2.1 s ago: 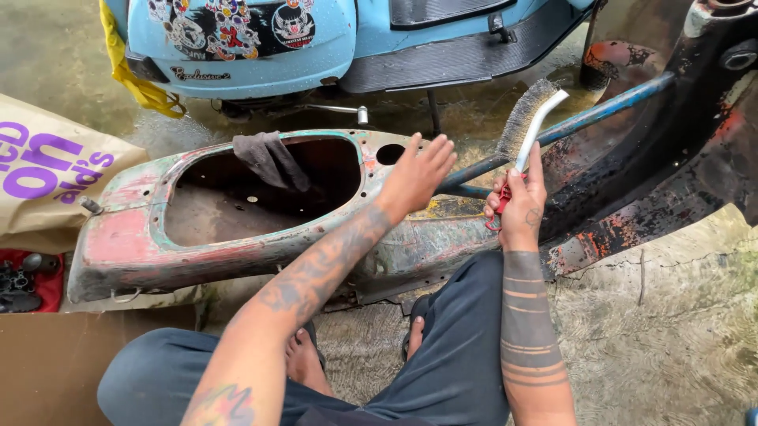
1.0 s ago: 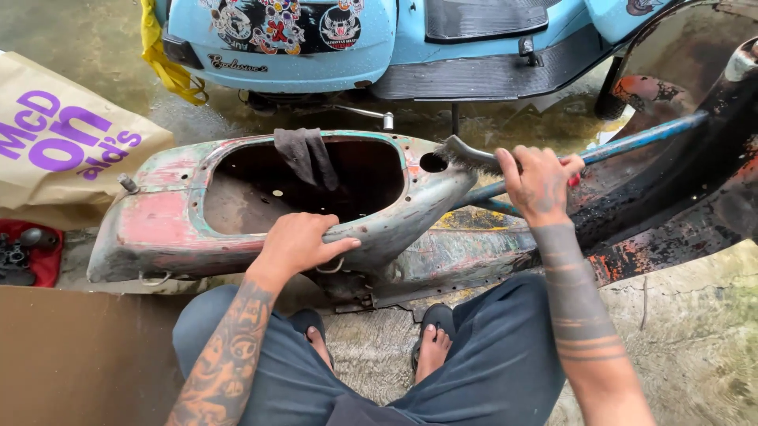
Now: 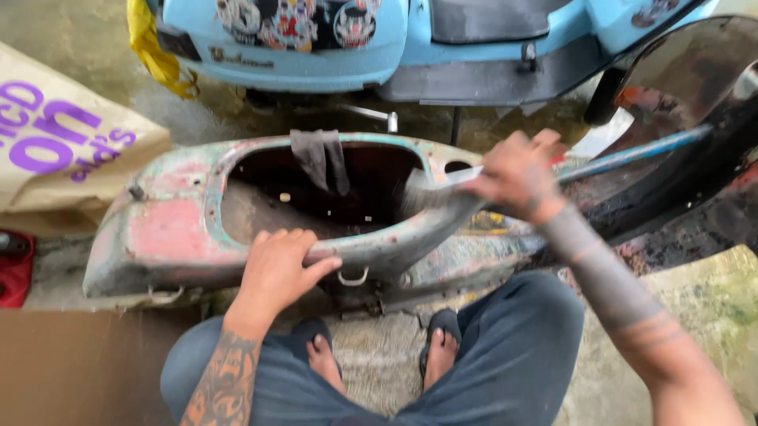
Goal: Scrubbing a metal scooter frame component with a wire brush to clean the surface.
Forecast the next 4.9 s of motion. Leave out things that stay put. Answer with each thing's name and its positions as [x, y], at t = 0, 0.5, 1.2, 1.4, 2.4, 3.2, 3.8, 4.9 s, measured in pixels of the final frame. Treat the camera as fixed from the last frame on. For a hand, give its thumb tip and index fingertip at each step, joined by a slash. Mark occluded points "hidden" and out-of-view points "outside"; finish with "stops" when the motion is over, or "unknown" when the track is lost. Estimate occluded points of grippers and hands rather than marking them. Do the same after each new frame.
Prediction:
wire brush with red handle: [464, 183] [465, 193] [470, 190] [465, 193] [462, 196] [474, 171] [454, 194] [479, 170]
right hand: [461, 183]/[494, 179] [454, 194]/[488, 198] [459, 193]/[499, 195] [465, 184]/[499, 188] [454, 198]/[485, 204] [472, 172]/[501, 180] [444, 199]/[476, 201] [470, 170]/[502, 178]

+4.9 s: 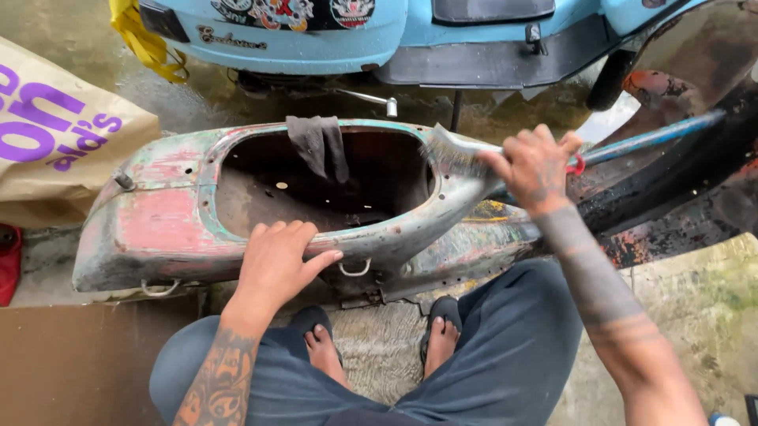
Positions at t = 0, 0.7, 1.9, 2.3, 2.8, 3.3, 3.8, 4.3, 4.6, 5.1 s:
wire brush with red handle: [488, 155] [492, 147] [570, 191] stops
left hand: [336, 257]/[310, 247] [336, 259]/[310, 249] [475, 225]/[478, 172] [465, 236]/[465, 185] [447, 252]/[447, 203] [452, 249]/[450, 203] [466, 223]/[464, 179] [477, 208]/[477, 165] [446, 229]/[457, 186] [436, 243]/[442, 198]
right hand: [478, 155]/[511, 162] [483, 149]/[516, 157] [570, 205]/[557, 201] stops

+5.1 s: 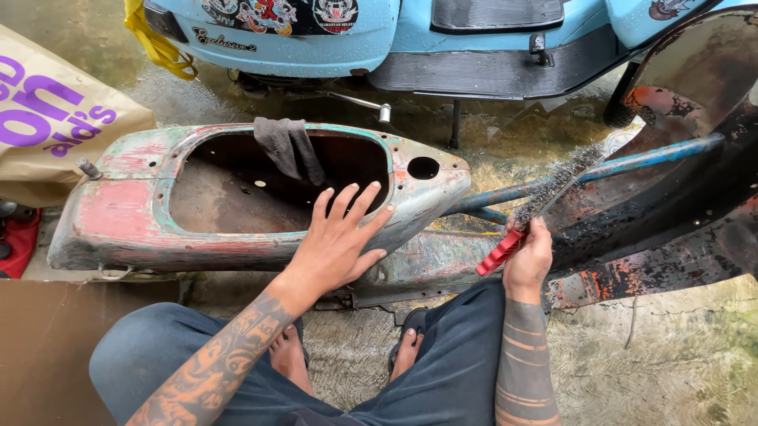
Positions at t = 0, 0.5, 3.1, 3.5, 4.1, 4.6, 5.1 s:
wire brush with red handle: [538, 207] [525, 208] [420, 169] [411, 164] [470, 213] [444, 172] [456, 185]
left hand: [382, 255]/[390, 210] [394, 236]/[397, 190] [294, 357]/[283, 355] [293, 328]/[283, 330] [303, 262]/[298, 235] [307, 261]/[294, 246] [308, 261]/[295, 247]
right hand: [536, 221]/[521, 227] [520, 225]/[511, 225] [443, 211]/[428, 172] [433, 210]/[419, 165] [473, 230]/[460, 196] [462, 212]/[453, 172] [469, 219]/[463, 178]

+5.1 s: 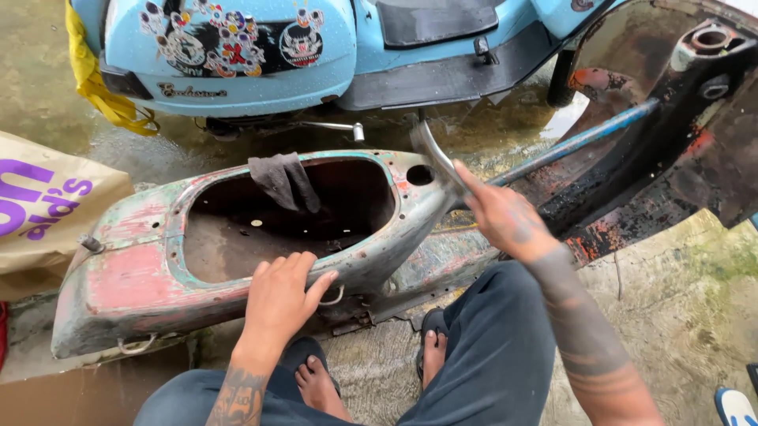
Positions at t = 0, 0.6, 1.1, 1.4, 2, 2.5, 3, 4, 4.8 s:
wire brush with red handle: [456, 176] [497, 190] [445, 148] [430, 147] [458, 157] [388, 145] [386, 144] [386, 138] [431, 156]
right hand: [476, 204]/[461, 169] [506, 199]/[484, 169] [460, 160]/[441, 138] [450, 162]/[430, 138] [457, 159]/[435, 138] [409, 165]/[389, 136] [410, 170]/[387, 139] [404, 157]/[382, 126] [453, 169]/[427, 143]

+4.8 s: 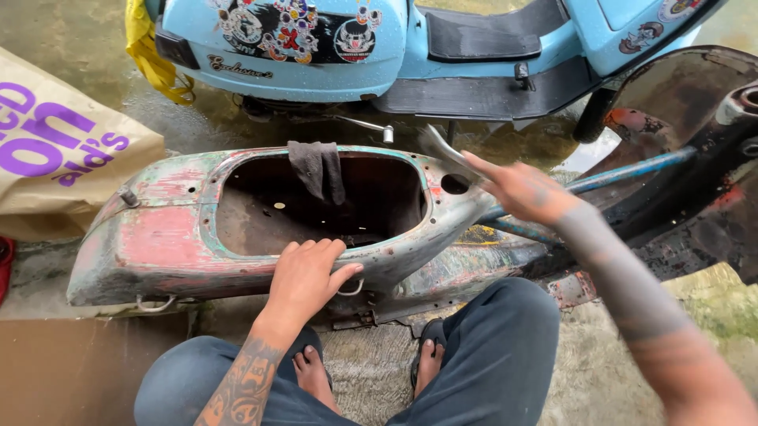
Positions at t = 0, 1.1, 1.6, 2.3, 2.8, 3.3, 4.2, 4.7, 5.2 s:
wire brush with red handle: [471, 168] [547, 206] [464, 156] [581, 207] [487, 173] [515, 187] [423, 147] [433, 154] [552, 209]
right hand: [492, 185]/[470, 155] [563, 219]/[537, 189] [478, 174]/[456, 149] [599, 225]/[576, 192] [503, 191]/[481, 161] [535, 201]/[515, 171] [440, 161]/[422, 134] [447, 170]/[430, 141] [572, 224]/[547, 188]

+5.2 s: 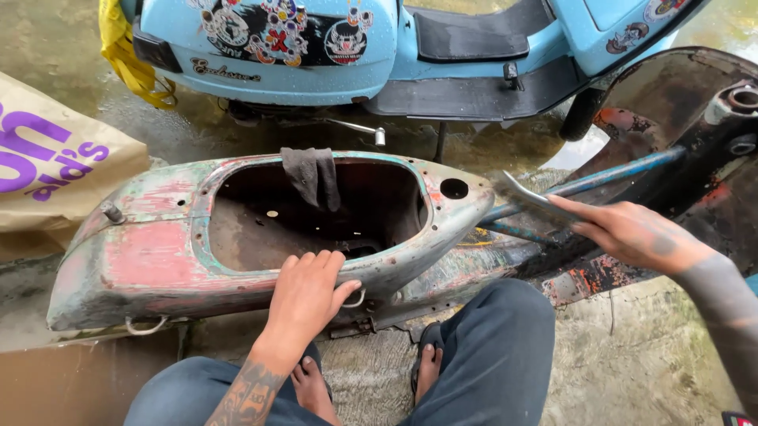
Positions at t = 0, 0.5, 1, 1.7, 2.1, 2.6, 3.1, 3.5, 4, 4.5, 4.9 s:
wire brush with red handle: [552, 209] [429, 135] [575, 170] [555, 161] [538, 153] [481, 159] [457, 159] [451, 169] [466, 159] [471, 153] [450, 181]
left hand: [357, 282]/[334, 273] [352, 285]/[336, 268] [415, 247]/[394, 214] [490, 233]/[479, 184] [397, 263]/[383, 228] [390, 276]/[370, 263] [374, 278]/[367, 251] [366, 291]/[358, 251] [366, 296]/[357, 253] [366, 292]/[355, 252] [368, 289]/[355, 253]
right hand: [572, 225]/[546, 189] [449, 150]/[429, 120] [571, 181]/[564, 174] [558, 174]/[546, 175] [543, 157]/[533, 169] [469, 158]/[494, 163] [448, 159]/[477, 170] [444, 174]/[470, 180] [450, 165]/[480, 172] [454, 159]/[482, 168] [445, 174]/[474, 179]

